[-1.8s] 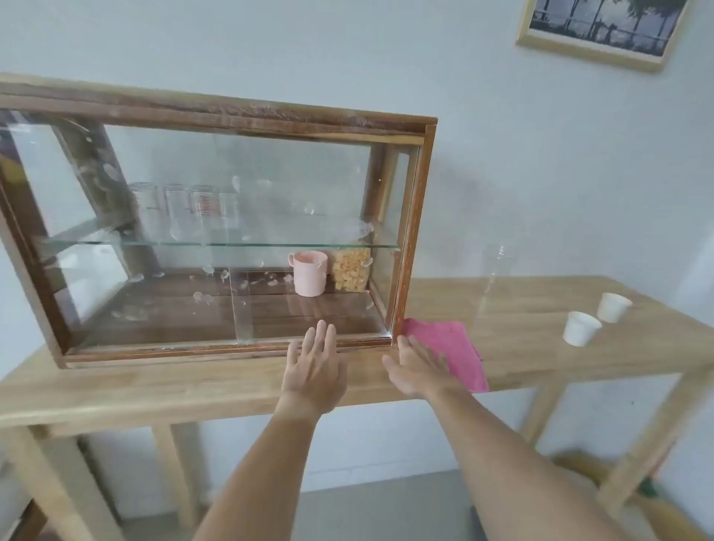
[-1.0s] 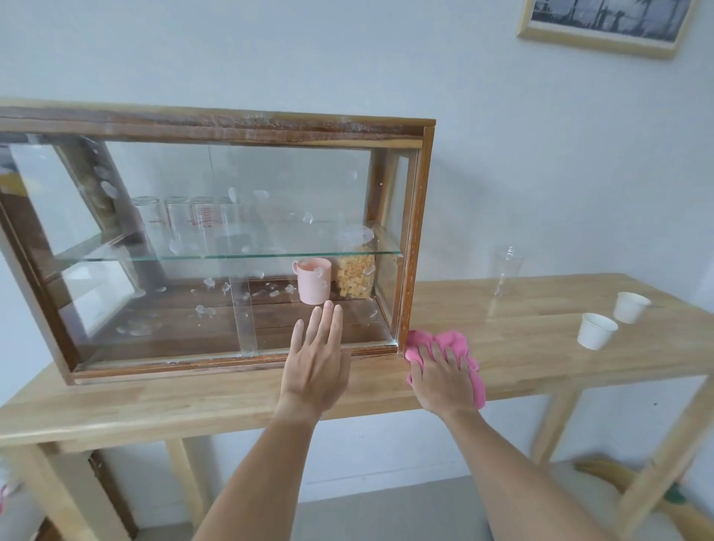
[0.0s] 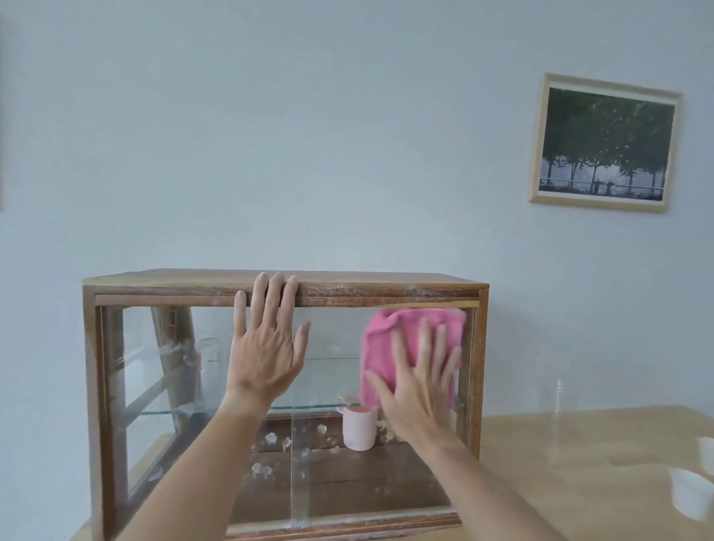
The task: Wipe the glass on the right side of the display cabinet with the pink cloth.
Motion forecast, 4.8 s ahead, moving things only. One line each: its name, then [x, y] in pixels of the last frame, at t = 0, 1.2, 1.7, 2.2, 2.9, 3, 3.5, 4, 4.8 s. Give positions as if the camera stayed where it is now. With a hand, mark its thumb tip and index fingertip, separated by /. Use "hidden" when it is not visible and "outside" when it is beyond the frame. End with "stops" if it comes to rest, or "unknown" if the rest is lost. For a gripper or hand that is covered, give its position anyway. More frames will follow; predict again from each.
pink cloth: [411, 355] [404, 423] [377, 429] [333, 416] [325, 452] [344, 489] [403, 389] [409, 399] [382, 477]
right hand: [372, 370]/[400, 323] [364, 437]/[387, 390] [349, 461]/[340, 412] [303, 443]/[296, 395] [303, 479]/[289, 434] [326, 515]/[307, 473] [366, 391]/[395, 353] [373, 384]/[414, 359] [352, 452]/[398, 448]

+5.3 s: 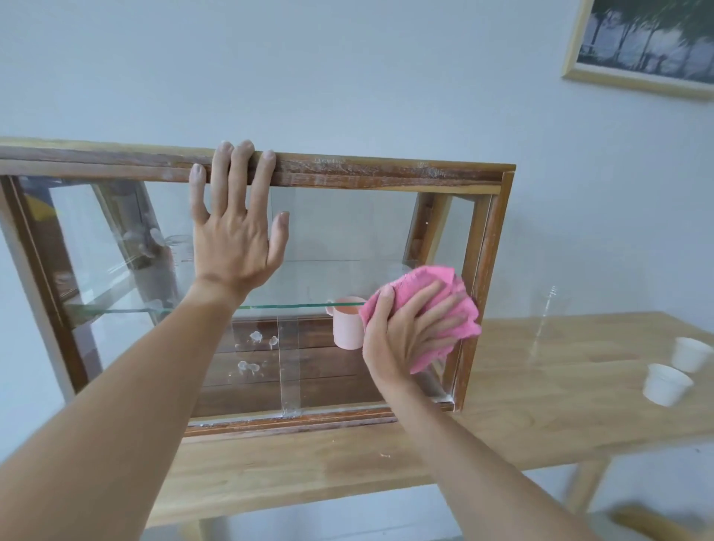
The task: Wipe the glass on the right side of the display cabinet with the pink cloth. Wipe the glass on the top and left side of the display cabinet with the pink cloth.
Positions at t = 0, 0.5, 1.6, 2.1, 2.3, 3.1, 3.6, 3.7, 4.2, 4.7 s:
pink cloth: [423, 317] [405, 357] [305, 288] [269, 269] [252, 304] [157, 257] [128, 263] [142, 308] [155, 306] [238, 329]
left hand: [281, 205]/[264, 150] [278, 206]/[260, 150] [253, 200]/[260, 152] [101, 196]/[85, 136] [104, 199]/[89, 138] [48, 195]/[52, 136] [30, 197]/[40, 136] [32, 196]/[40, 135] [18, 193]/[35, 130] [64, 201]/[43, 131]
right hand: [391, 287]/[440, 282] [367, 347]/[405, 325] [260, 299]/[270, 254] [223, 288]/[227, 232] [217, 337]/[199, 286] [120, 301]/[79, 241] [102, 313]/[49, 258] [128, 353]/[66, 315] [142, 347]/[79, 318] [213, 363]/[190, 312]

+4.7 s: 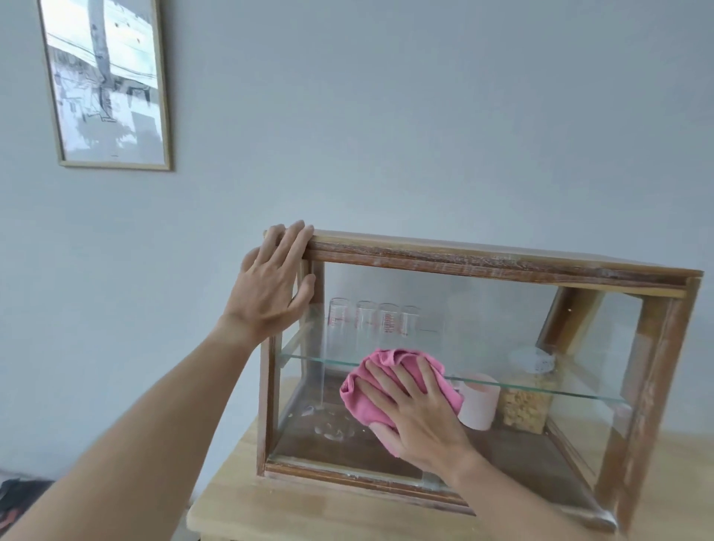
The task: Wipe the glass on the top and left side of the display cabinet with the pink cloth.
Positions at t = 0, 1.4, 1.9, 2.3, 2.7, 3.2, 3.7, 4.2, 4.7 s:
pink cloth: [398, 392] [329, 347] [326, 349] [322, 328] [323, 427] [349, 414] [397, 449] [394, 439] [380, 349]
left hand: [308, 277]/[306, 230] [284, 271]/[302, 230] [265, 352]/[248, 309] [314, 464]/[251, 433] [335, 476]/[249, 434] [335, 478]/[249, 434] [368, 483]/[266, 467] stops
right hand: [373, 418]/[363, 369] [306, 376]/[285, 331] [296, 378]/[275, 335] [299, 356]/[278, 315] [316, 458]/[277, 441] [338, 442]/[300, 418] [387, 475]/[353, 437] [369, 464]/[358, 417] [348, 371]/[341, 328]

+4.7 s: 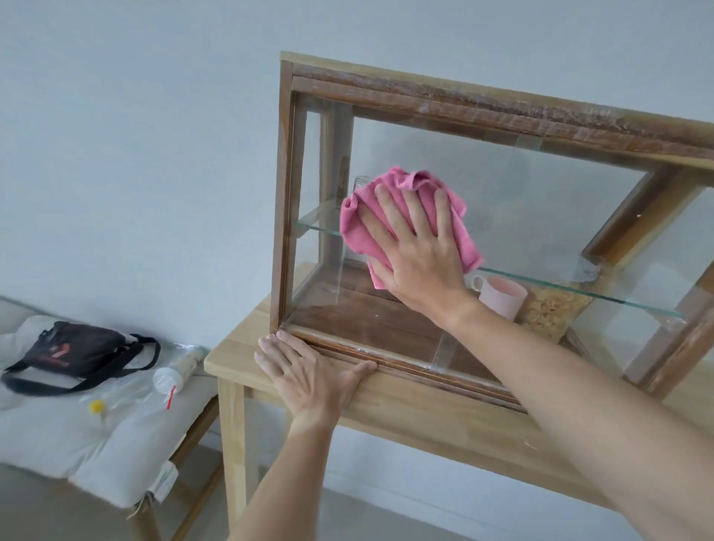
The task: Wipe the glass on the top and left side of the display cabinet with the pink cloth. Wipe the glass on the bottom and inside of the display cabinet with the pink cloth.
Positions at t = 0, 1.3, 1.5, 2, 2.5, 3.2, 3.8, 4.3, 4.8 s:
pink cloth: [408, 226] [357, 305] [418, 312] [404, 335] [523, 240] [486, 183] [499, 308] [579, 311] [592, 247]
left hand: [376, 359]/[277, 335] [375, 354]/[287, 315] [378, 358]/[288, 314] [378, 357]/[286, 315] [380, 360]/[281, 321] [377, 355]/[295, 324] [379, 356]/[302, 319] [462, 376]/[412, 327] [414, 387]/[429, 322]
right hand: [369, 247]/[367, 196] [350, 328]/[311, 305] [413, 337]/[373, 307] [397, 359]/[361, 339] [474, 270]/[468, 213] [439, 210]/[445, 146] [473, 336]/[450, 291] [523, 309]/[580, 288] [523, 252]/[566, 200]

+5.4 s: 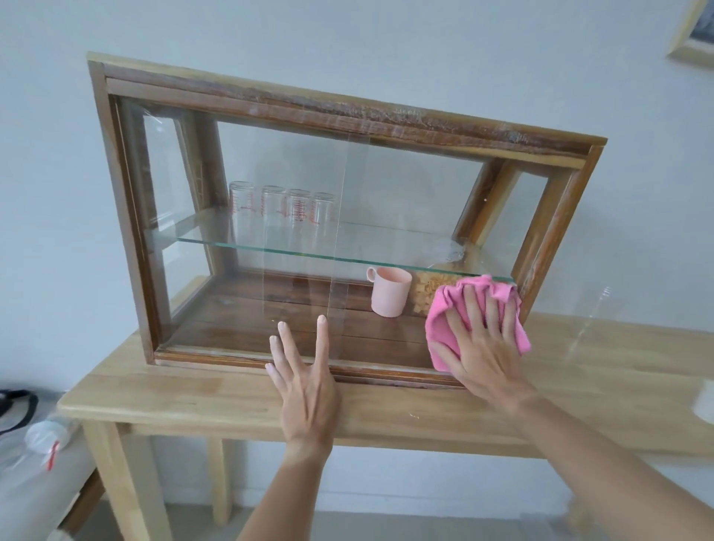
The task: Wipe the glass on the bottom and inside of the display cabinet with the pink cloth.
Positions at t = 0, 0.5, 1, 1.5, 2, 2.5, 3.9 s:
pink cloth: [476, 321] [390, 346] [491, 252] [456, 335] [475, 313] [418, 385] [335, 340]
left hand: [306, 388]/[316, 322] [304, 390]/[312, 322] [303, 392]/[316, 324] [306, 388]/[317, 323] [311, 380]/[317, 325] [305, 382]/[316, 326] [209, 373]/[188, 340]
right hand: [437, 331]/[451, 286] [370, 372]/[347, 337] [446, 244]/[495, 216] [421, 316]/[466, 308] [438, 298]/[484, 282] [383, 380]/[411, 375] [325, 364]/[292, 336]

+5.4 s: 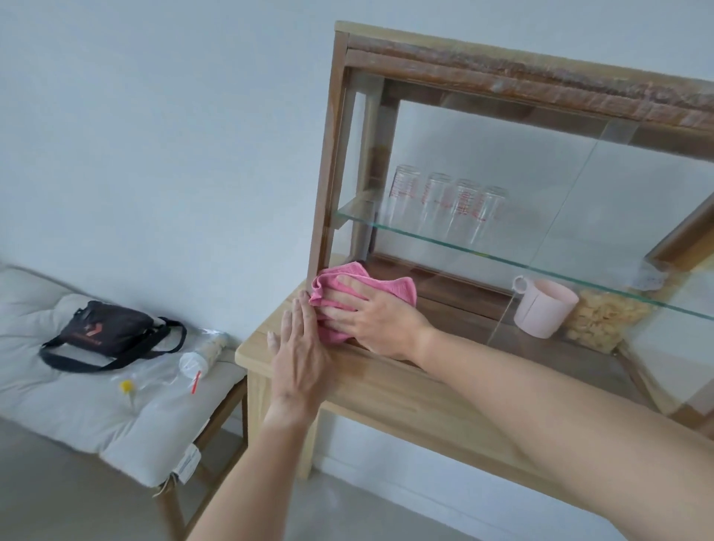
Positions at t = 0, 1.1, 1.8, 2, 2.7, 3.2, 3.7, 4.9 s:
pink cloth: [360, 300] [363, 309] [463, 385] [514, 407] outside [521, 447] [362, 376] [628, 485]
left hand: [311, 340]/[298, 292] [316, 336]/[300, 292] [402, 396]/[385, 379] [457, 420]/[448, 402] [537, 449]/[505, 415] [426, 418]/[417, 395] [303, 372]/[313, 344] [556, 449]/[567, 468]
right hand: [347, 324]/[312, 301] [339, 334]/[313, 301] [438, 404]/[427, 361] [486, 426]/[472, 380] [702, 498]/[662, 458] [478, 426]/[472, 389] [323, 371]/[322, 340] [580, 478]/[562, 428]

